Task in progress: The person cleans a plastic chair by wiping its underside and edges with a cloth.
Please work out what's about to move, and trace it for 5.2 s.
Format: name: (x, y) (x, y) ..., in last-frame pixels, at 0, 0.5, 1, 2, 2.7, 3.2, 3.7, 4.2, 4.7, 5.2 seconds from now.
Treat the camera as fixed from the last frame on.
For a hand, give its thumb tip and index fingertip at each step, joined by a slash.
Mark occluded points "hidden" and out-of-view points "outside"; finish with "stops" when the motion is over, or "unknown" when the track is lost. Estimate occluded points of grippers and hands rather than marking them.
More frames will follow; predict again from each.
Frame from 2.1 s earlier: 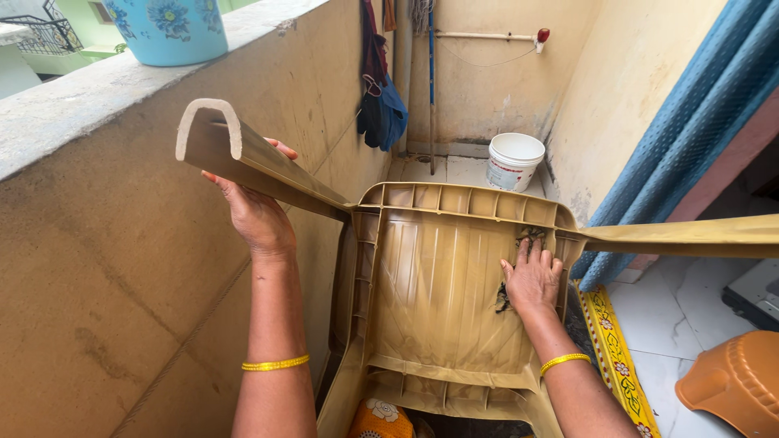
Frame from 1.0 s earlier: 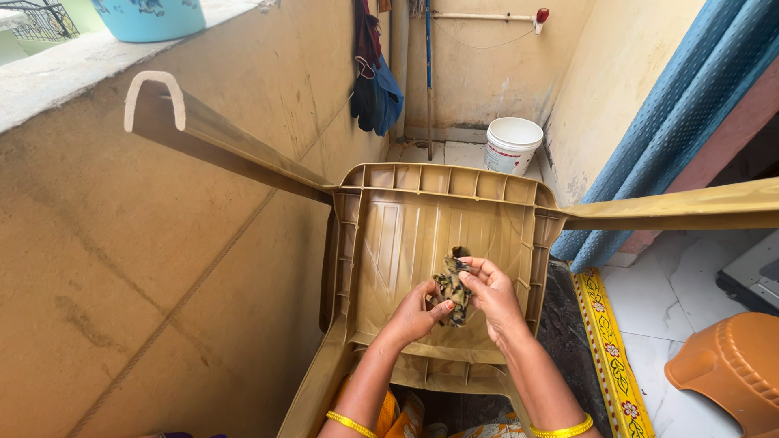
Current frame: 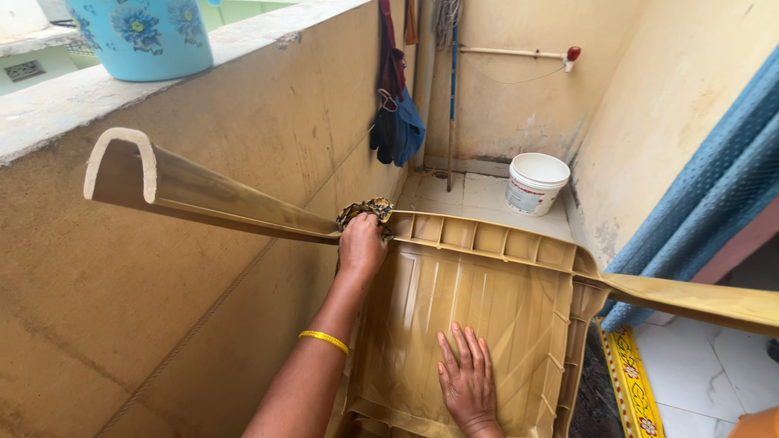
patterned tan and black cloth: (369, 215) (373, 216) (366, 230) (489, 257) (460, 257) (471, 249) (465, 243) (517, 248) (522, 253) (542, 257)
left hand: (378, 229)/(376, 228) (374, 234)/(368, 206) (387, 224)/(375, 223) (458, 221)/(464, 217) (409, 289)/(399, 238) (409, 294)/(402, 242) (414, 296)/(404, 242) (411, 296)/(403, 243) stops
right hand: (439, 366)/(441, 335) (439, 372)/(440, 342) (438, 376)/(438, 346) (431, 385)/(433, 351) (433, 357)/(440, 325) (434, 243)/(441, 240) (469, 252)/(478, 244) (525, 267)/(517, 261) (501, 268)/(511, 257) (566, 249)/(563, 245)

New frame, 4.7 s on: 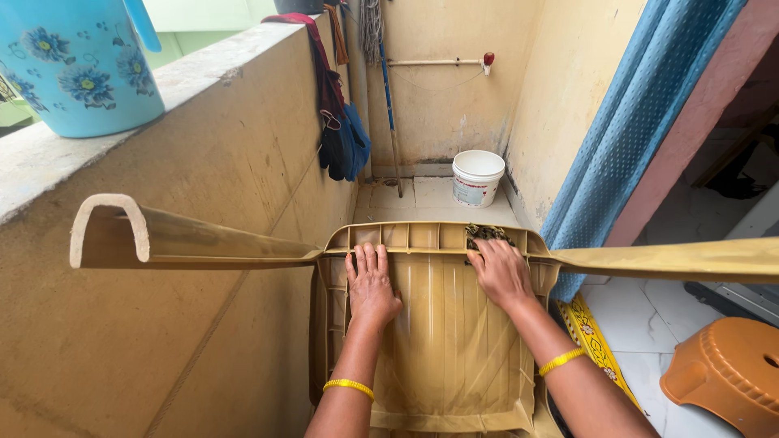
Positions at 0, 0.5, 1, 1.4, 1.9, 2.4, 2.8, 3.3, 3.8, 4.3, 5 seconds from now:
patterned tan and black cloth: (486, 236) (503, 236) (512, 242) (536, 273) (527, 243) (532, 259) (526, 252) (528, 255) (528, 259) (530, 261) (538, 268)
left hand: (393, 296)/(377, 246) (390, 296)/(375, 245) (386, 296)/(376, 244) (393, 296)/(377, 243) (391, 296)/(377, 242) (386, 297)/(375, 242) (386, 297)/(372, 240) (453, 280)/(447, 235) (436, 287)/(444, 239) (438, 290)/(446, 241) (441, 294)/(442, 238)
right hand: (470, 253)/(477, 242) (523, 226)/(520, 223) (524, 232)/(522, 234) (531, 257)/(531, 231) (538, 260)/(536, 258) (542, 294)/(535, 265) (540, 286)/(525, 258) (538, 284)/(525, 259) (532, 279)/(520, 252) (533, 275)/(529, 262) (552, 288)/(550, 260)

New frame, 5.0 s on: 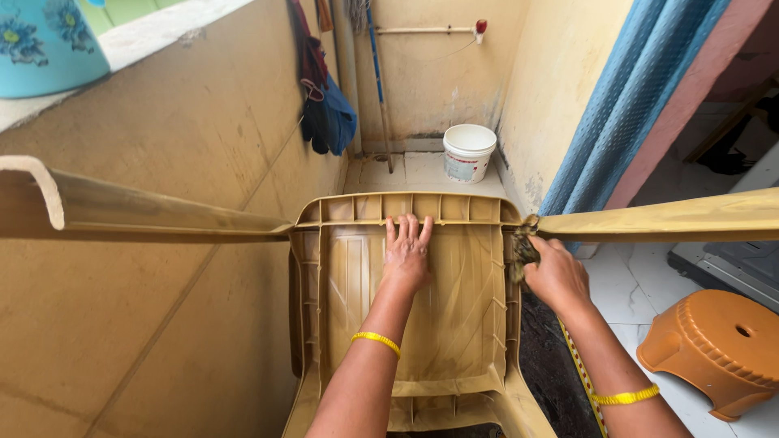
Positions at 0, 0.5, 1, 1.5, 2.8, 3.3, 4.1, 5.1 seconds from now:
patterned tan and black cloth: (522, 248) (515, 255) (507, 269) (470, 241) (442, 271) (430, 319) (473, 246) (370, 310)
left hand: (422, 275)/(423, 218) (426, 269)/(429, 212) (424, 270)/(426, 212) (427, 270)/(429, 212) (410, 280)/(411, 278) (431, 280)/(434, 276) (357, 244)/(346, 213) (357, 231)/(352, 224)
right hand: (536, 268)/(535, 239) (517, 276)/(515, 253) (501, 275)/(504, 258) (458, 255)/(484, 229) (480, 246)/(482, 229) (442, 336)/(451, 285) (443, 263)/(467, 255) (337, 345)/(346, 325)

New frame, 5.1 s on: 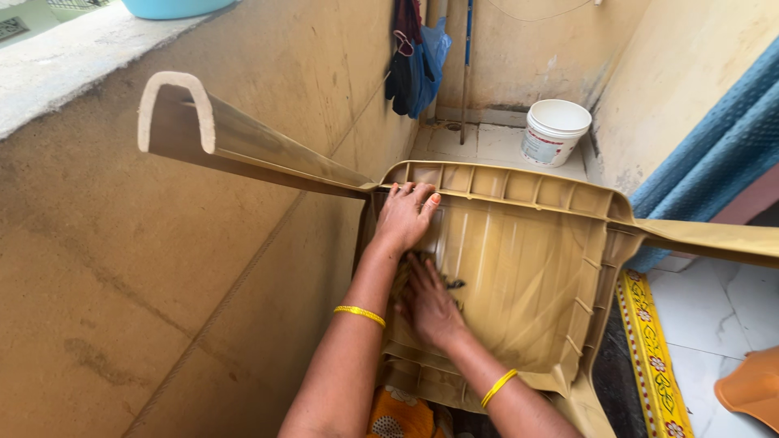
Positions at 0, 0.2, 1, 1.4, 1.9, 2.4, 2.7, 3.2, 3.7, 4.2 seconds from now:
patterned tan and black cloth: (436, 279) (439, 331) (513, 324) (464, 265) (431, 177) (436, 178) (418, 161) (402, 172) (401, 171) (382, 219)
left hand: (438, 198)/(432, 190) (442, 205)/(431, 185) (491, 339)/(480, 314) (471, 269)/(467, 250) (417, 175)/(417, 171) (436, 184)/(432, 182) (416, 166)/(414, 168) (415, 181)/(403, 178) (411, 180)/(397, 168) (384, 242)/(380, 230)
right hand: (400, 306)/(410, 289) (405, 361)/(406, 336) (517, 311)/(520, 308) (478, 269)/(475, 247) (472, 280)/(483, 250) (476, 316)/(478, 284) stops

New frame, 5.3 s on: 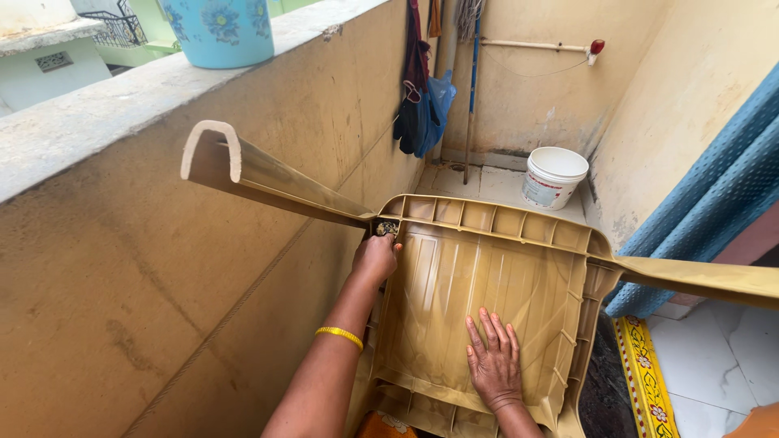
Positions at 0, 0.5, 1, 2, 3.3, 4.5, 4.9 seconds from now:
patterned tan and black cloth: (386, 231) (453, 326) (491, 314) (459, 198) (581, 241) (567, 218) (527, 227)
left hand: (398, 244)/(391, 246) (448, 325)/(441, 311) (477, 290)/(480, 263) (424, 226)/(402, 190) (428, 237)/(412, 200) (453, 282)/(454, 226) (456, 279)/(457, 223)
right hand: (468, 348)/(469, 318) (462, 334)/(465, 310) (507, 317)/(500, 312) (460, 196)/(464, 197) (592, 265)/(593, 233) (561, 234)/(580, 218) (537, 239)/(530, 230)

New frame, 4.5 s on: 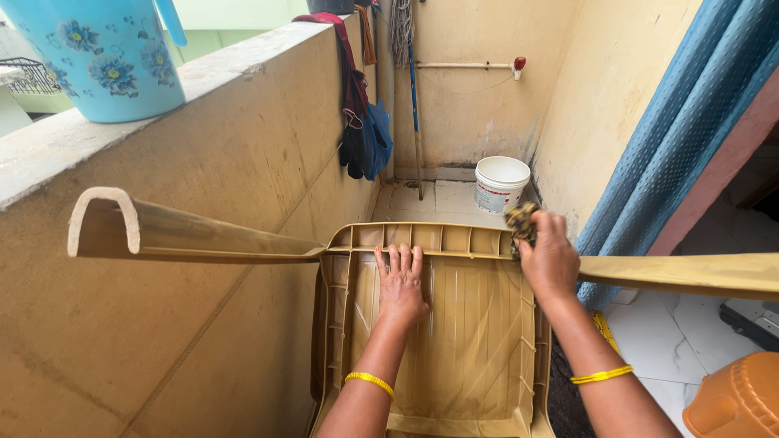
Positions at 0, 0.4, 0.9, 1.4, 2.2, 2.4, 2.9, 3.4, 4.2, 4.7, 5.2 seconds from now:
patterned tan and black cloth: (521, 224) (485, 237) (478, 240) (447, 238) (537, 249) (536, 244) (549, 278) (536, 263) (543, 278) (543, 266) (542, 269)
right hand: (517, 241)/(533, 222) (496, 248)/(488, 239) (487, 235)/(478, 233) (454, 255)/(452, 245) (550, 267)/(542, 244) (547, 267)/(539, 251) (557, 312)/(551, 295) (546, 284)/(539, 263) (557, 303)/(552, 286) (548, 289)/(546, 276) (544, 289)/(548, 283)

